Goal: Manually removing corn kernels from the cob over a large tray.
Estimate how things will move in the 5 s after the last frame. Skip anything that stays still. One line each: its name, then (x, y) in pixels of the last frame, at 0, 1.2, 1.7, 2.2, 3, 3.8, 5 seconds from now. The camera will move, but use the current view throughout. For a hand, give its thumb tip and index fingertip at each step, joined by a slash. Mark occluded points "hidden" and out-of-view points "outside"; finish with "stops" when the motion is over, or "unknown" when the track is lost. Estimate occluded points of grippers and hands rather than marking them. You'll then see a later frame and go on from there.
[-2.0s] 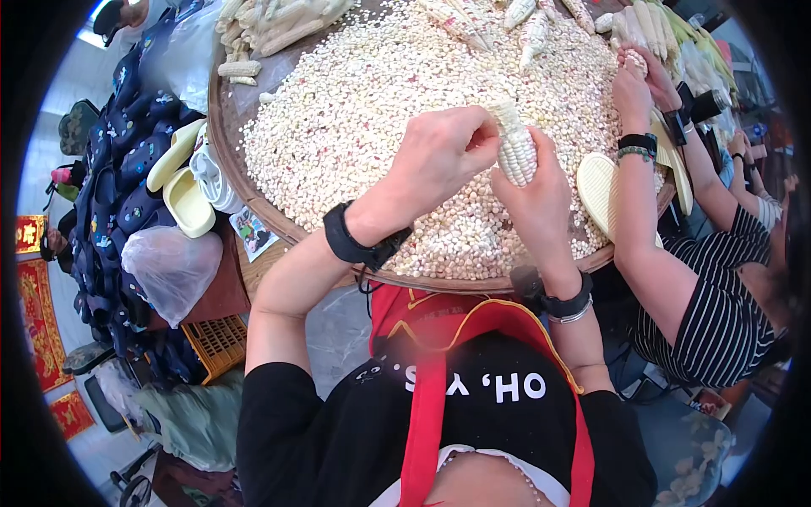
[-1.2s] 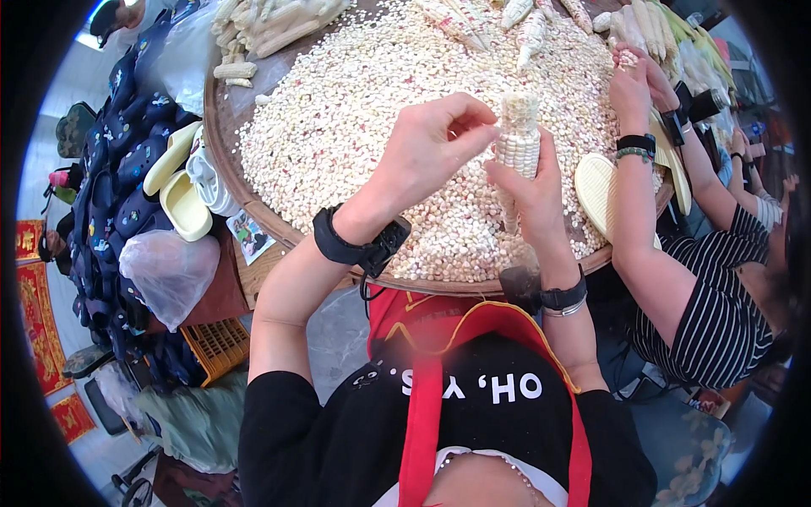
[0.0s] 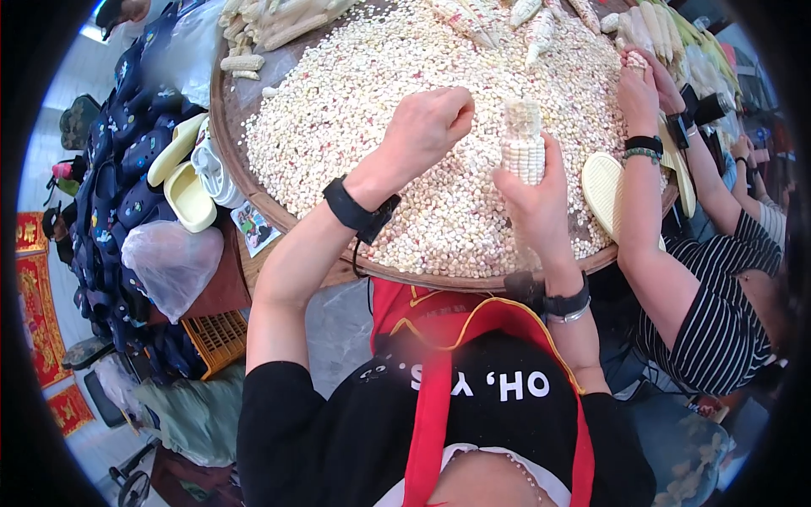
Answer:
white corn cob: (523, 155) (509, 174) (508, 175) (504, 183) (502, 180) (478, 200) (469, 211)
left hand: (465, 112)/(464, 109) (490, 150)/(491, 136) (477, 162)/(496, 153) (474, 161)/(494, 152) (462, 132)/(481, 109) (485, 144)/(495, 132) (434, 196)/(440, 192)
right hand: (496, 172)/(517, 135) (507, 177)/(496, 148) (485, 185)/(487, 164) (484, 193)/(485, 173) (497, 187)/(496, 149) (490, 192)/(464, 171) (468, 233)/(470, 194)

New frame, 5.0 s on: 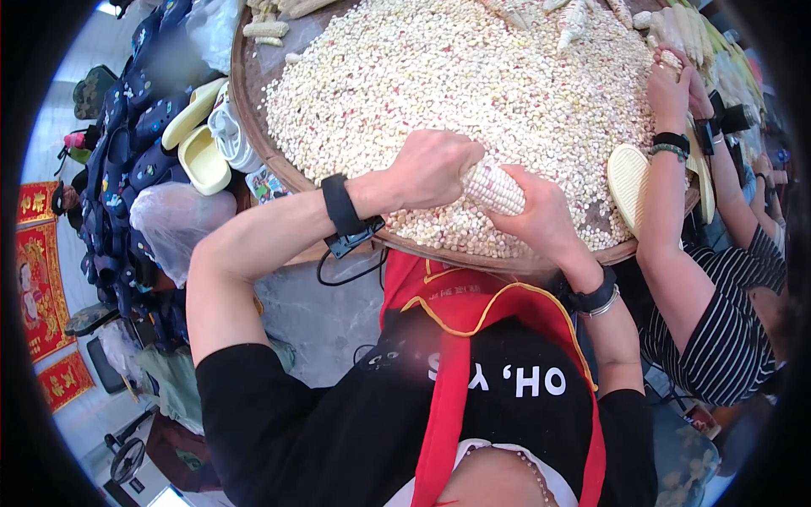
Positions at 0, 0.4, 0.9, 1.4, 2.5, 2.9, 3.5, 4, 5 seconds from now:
white corn cob: (494, 188) (524, 150) (535, 154) (506, 148) (537, 159) (539, 154) (532, 146) (495, 116) (506, 110)
short bare cob piece: hidden (476, 151) (437, 125) hidden hidden hidden hidden hidden hidden
left hand: (458, 170)/(465, 165) (497, 177)/(502, 152) (455, 145)/(469, 102) (478, 132)/(492, 111) (499, 156)/(504, 146) (509, 142)/(505, 133) (470, 119)/(480, 106) (442, 103)/(445, 74) (430, 56)/(437, 59)
right hand: (492, 210)/(497, 170) (482, 183)/(501, 123) (495, 185)/(515, 131) (504, 137)/(482, 124) (537, 166)/(520, 133) (536, 152)/(522, 130) (532, 139)/(507, 120) (500, 106)/(465, 89) (487, 137)/(498, 96)

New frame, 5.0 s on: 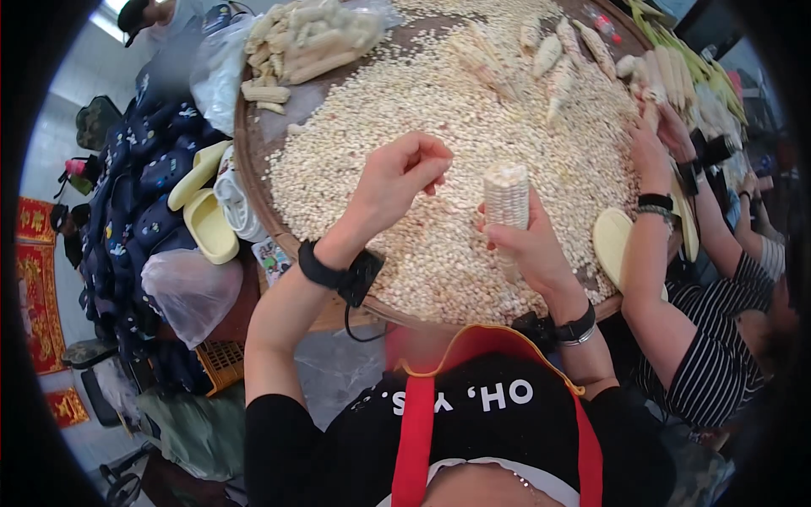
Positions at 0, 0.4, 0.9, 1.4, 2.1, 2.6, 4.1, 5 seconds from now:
white corn cob: (506, 203) (552, 247) (563, 264) (523, 257) (522, 251) (520, 261) (517, 264) (520, 256)
left hand: (439, 156)/(445, 157) (541, 216)/(547, 208) (561, 242)/(564, 230) (510, 223)/(514, 223) (498, 226)/(499, 214) (513, 234)/(509, 230) (513, 234)/(507, 230) (501, 222)/(504, 210)
right hand: (489, 232)/(498, 186) (532, 269)/(550, 225) (541, 281)/(565, 238) (507, 281)/(530, 235) (503, 275)/(525, 235) (502, 278)/(527, 237) (499, 283)/(513, 243) (502, 276)/(524, 231)

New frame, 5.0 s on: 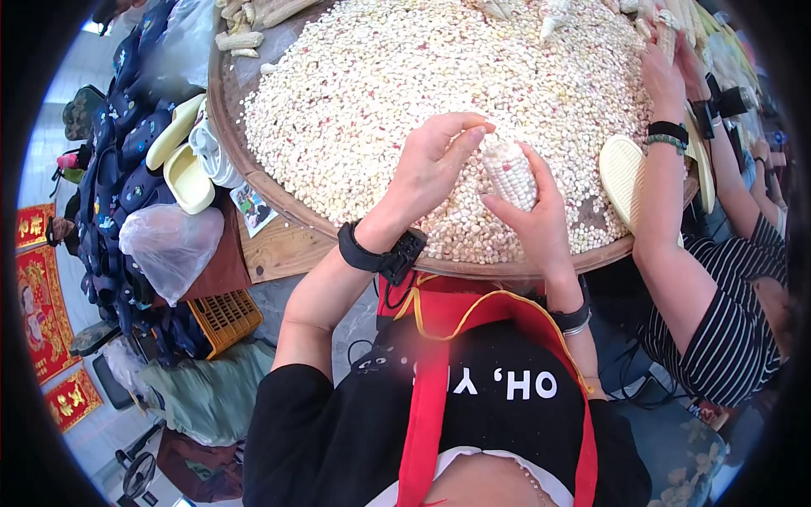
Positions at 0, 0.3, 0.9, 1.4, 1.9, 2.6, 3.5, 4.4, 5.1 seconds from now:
white corn cob: (508, 174) (504, 187) (502, 182) (500, 184) (497, 178) (502, 183) (499, 182) (499, 182) (496, 191)
left hand: (480, 131)/(485, 120) (495, 156)/(501, 145) (492, 154)/(495, 145) (493, 154)/(496, 147) (480, 139)/(484, 133) (487, 153)/(499, 138) (489, 145)/(491, 139) (480, 143)/(491, 143) (484, 162)/(490, 149)
right hand: (488, 198)/(513, 147) (480, 203)/(507, 154) (481, 203)/(506, 154) (479, 204)/(505, 152) (479, 203)/(503, 150) (483, 211)/(494, 174) (481, 209)/(503, 168) (480, 212)/(501, 170) (467, 218)/(505, 173)

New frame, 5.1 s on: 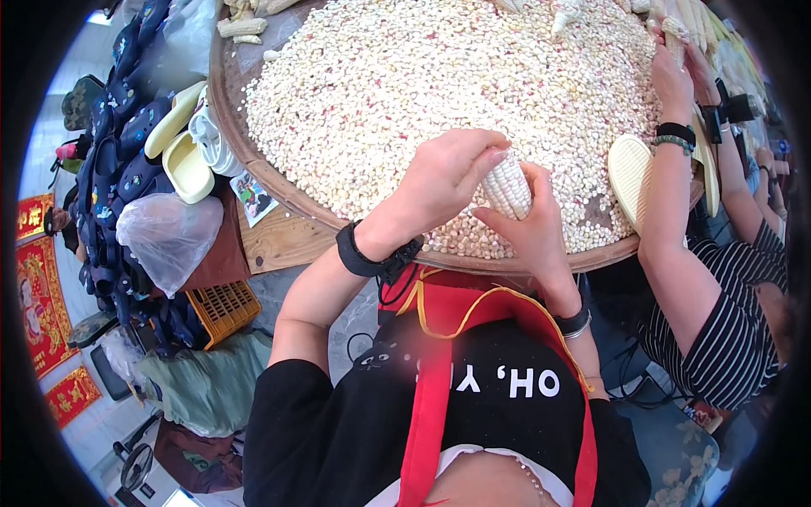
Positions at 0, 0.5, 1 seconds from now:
left hand: (494, 156)/(501, 142) (483, 132)/(491, 121) (489, 145)/(497, 134)

